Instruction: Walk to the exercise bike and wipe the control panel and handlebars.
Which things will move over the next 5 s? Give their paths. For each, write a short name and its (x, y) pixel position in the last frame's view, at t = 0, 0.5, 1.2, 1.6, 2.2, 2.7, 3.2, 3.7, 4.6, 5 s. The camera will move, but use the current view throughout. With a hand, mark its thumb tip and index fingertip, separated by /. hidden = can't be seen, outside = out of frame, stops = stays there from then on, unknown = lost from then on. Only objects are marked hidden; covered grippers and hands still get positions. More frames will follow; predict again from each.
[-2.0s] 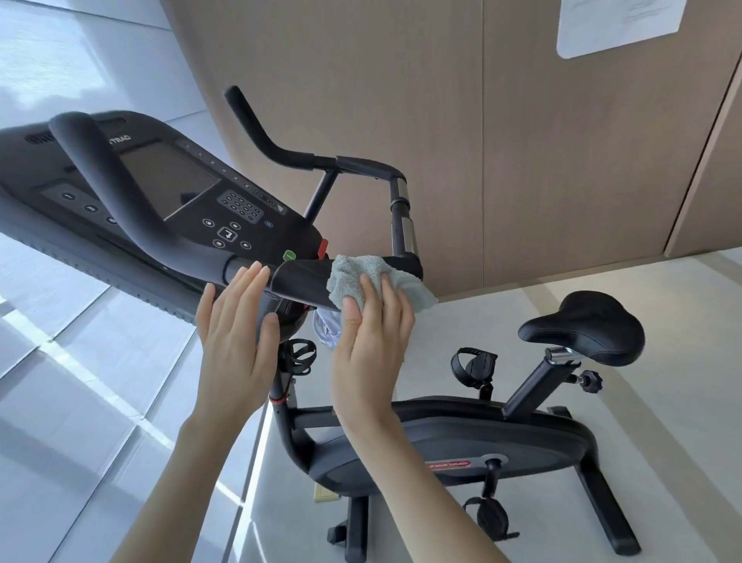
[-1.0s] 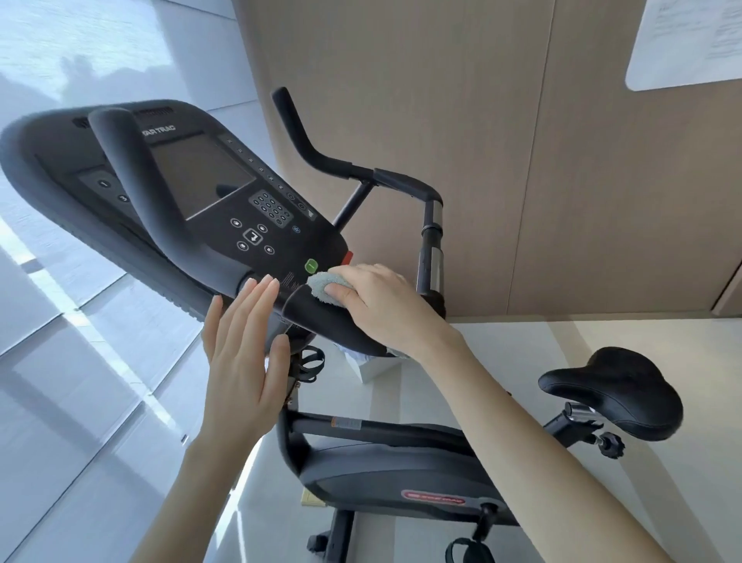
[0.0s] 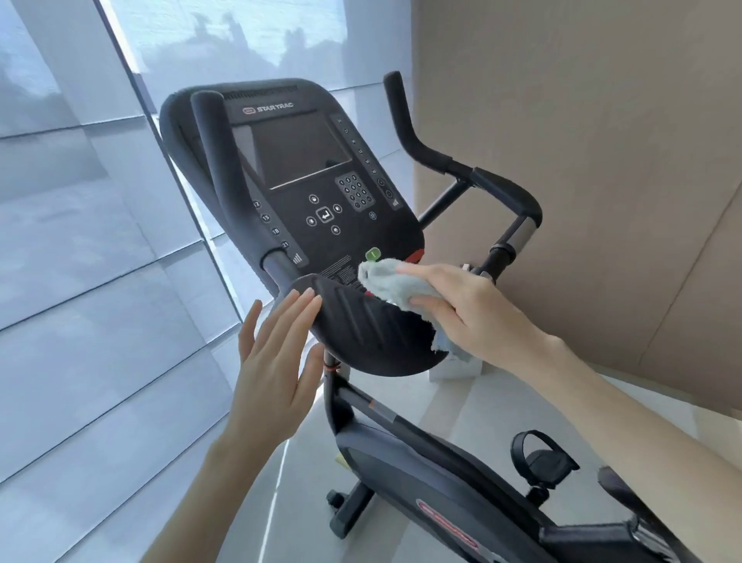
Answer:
light grey-green cleaning cloth: (406, 293) (296, 309) (426, 320) (318, 300) (420, 345) (333, 301) (382, 328) (519, 308) (481, 285) (485, 286)
left hand: (313, 336)/(318, 300) (249, 369)/(260, 342) (303, 339)/(316, 310) (270, 335)/(271, 292) (353, 328)/(347, 296) (365, 363)/(330, 316) (375, 384)/(334, 338) (432, 370)/(403, 342) (440, 374)/(412, 348) (446, 379)/(412, 346)
right hand: (410, 293)/(394, 265) (301, 319)/(284, 289) (424, 326)/(396, 299) (320, 313)/(304, 281) (436, 374)/(416, 347) (327, 317)/(312, 314) (390, 393)/(374, 374) (518, 296)/(511, 324) (468, 288)/(448, 295) (476, 295)/(461, 276)

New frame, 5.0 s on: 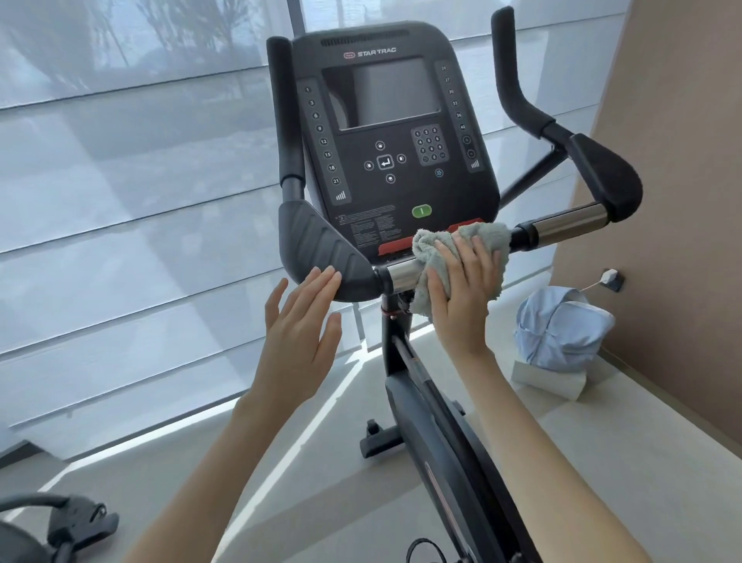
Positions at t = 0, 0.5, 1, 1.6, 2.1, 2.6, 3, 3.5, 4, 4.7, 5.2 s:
light grey-green cleaning cloth: (458, 258) (457, 256) (444, 258) (458, 262) (439, 262) (495, 249) (470, 251) (447, 256) (479, 253) (417, 262) (483, 248)
left hand: (332, 308)/(337, 278) (331, 310)/(339, 273) (331, 309)/(339, 274) (328, 310)/(338, 275) (338, 310)/(338, 280) (385, 296)/(379, 268) (386, 296)/(379, 268) (362, 309)/(353, 273) (358, 309)/(353, 277) (346, 308)/(340, 280) (347, 312)/(342, 280)
right hand: (436, 261)/(440, 241) (431, 254)/(454, 242) (423, 257)/(460, 248) (411, 240)/(417, 240) (397, 239)/(409, 260) (477, 226)/(479, 237) (446, 245)/(442, 238) (416, 260)/(418, 243) (459, 219)/(470, 249) (374, 261)/(382, 257) (465, 236)/(468, 226)

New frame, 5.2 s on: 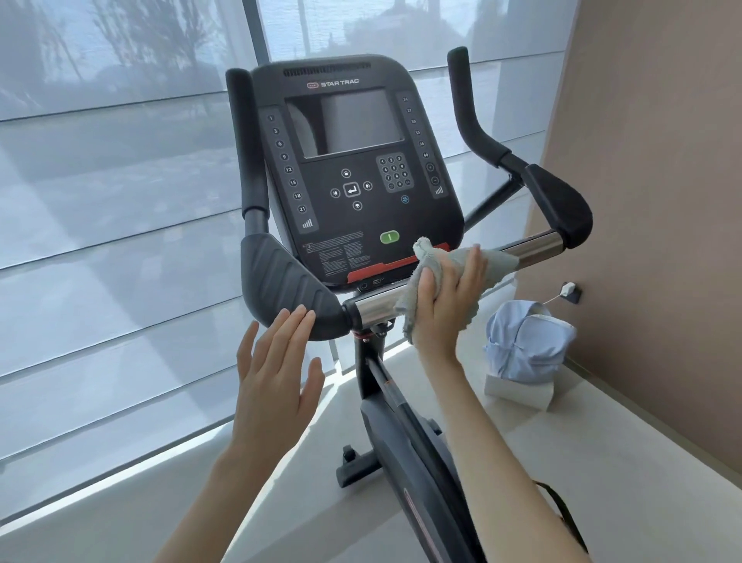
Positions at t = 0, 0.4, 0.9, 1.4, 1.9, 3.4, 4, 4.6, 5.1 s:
light grey-green cleaning cloth: (450, 279) (375, 305) (381, 369) (590, 559) hidden hidden outside outside (594, 160)
left hand: (314, 352)/(308, 317) (306, 357)/(308, 320) (306, 361)/(305, 319) (471, 549)/(477, 480) unknown
right hand: (432, 268)/(434, 256) (369, 290)/(428, 288) (370, 388)/(383, 338) outside/(583, 537) unknown

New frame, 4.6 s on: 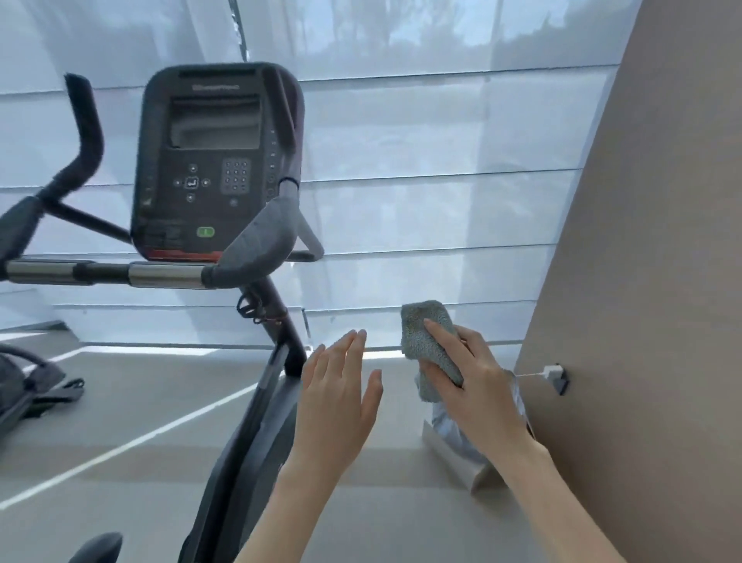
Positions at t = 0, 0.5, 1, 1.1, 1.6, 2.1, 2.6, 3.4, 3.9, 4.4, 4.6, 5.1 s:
light grey-green cleaning cloth: (429, 341) (388, 210) (327, 117) (304, 96) (284, 135) (269, 82) (288, 120) (272, 83) (280, 98) (288, 141) (291, 148) (283, 101)
left hand: (373, 372)/(361, 338) (358, 228)/(345, 209) (305, 180)/(287, 167) (303, 185)/(285, 173) (306, 190)/(290, 187) (305, 187)/(290, 188) (303, 185)/(291, 187) (303, 189)/(291, 188) stops
right hand: (426, 363)/(425, 319) (388, 225)/(386, 194) (327, 129)/(325, 101) (308, 111)/(303, 84) (288, 149)/(274, 137) (270, 88)/(255, 78) (292, 130)/(280, 119) (279, 102)/(271, 70) (277, 104)/(280, 72) (288, 136)/(289, 110) (291, 150)/(285, 125) (267, 104)/(267, 104)

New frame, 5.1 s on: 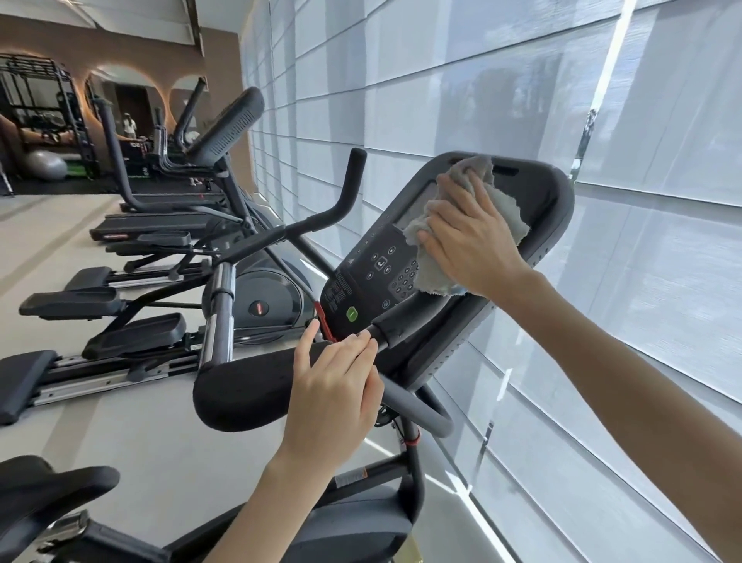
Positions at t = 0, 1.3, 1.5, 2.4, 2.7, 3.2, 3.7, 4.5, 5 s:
light grey-green cleaning cloth: (464, 223) (442, 250) (464, 211) (454, 242) (425, 303) (462, 263) (402, 323) (437, 288) (466, 288)
left hand: (369, 363)/(374, 346) (352, 374)/(357, 351) (346, 378)/(344, 350) (341, 383)/(346, 354) (337, 389)/(342, 358) (332, 405)/(335, 365) (333, 410)/(335, 366) (336, 415)/(333, 368) (330, 408)/(330, 365)
right hand: (428, 222)/(439, 221) (439, 232)/(429, 238) (424, 207)/(428, 208) (423, 223)/(421, 234) (411, 301)/(386, 302) (458, 235)/(431, 238) (383, 344)/(401, 312) (408, 295)/(438, 270) (447, 306)/(459, 274)

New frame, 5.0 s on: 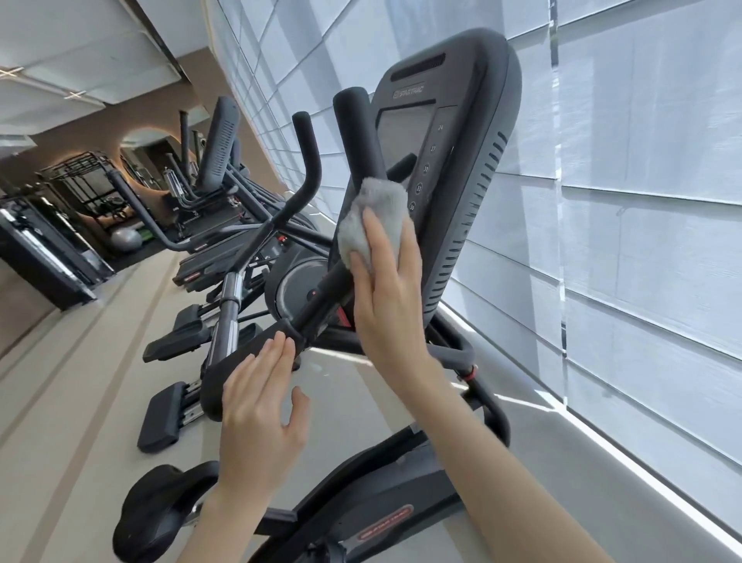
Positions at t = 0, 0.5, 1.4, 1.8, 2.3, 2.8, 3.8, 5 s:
light grey-green cleaning cloth: (373, 223) (349, 121) (337, 282) (359, 223) (293, 303) (237, 262) (228, 301) (243, 325)
left hand: (293, 382)/(287, 342) (290, 382)/(289, 344) (289, 380)/(288, 341) (288, 383)/(292, 343) (226, 397)/(232, 365) (180, 402)/(205, 374) (171, 413)/(202, 390) (189, 401)/(210, 377)
right hand: (356, 251)/(363, 212) (341, 157)/(336, 117) (336, 309)/(330, 269) (322, 247)/(342, 254) (268, 324)/(272, 322) (233, 267)/(235, 275) (228, 305)/(225, 308) (238, 332)/(247, 334)

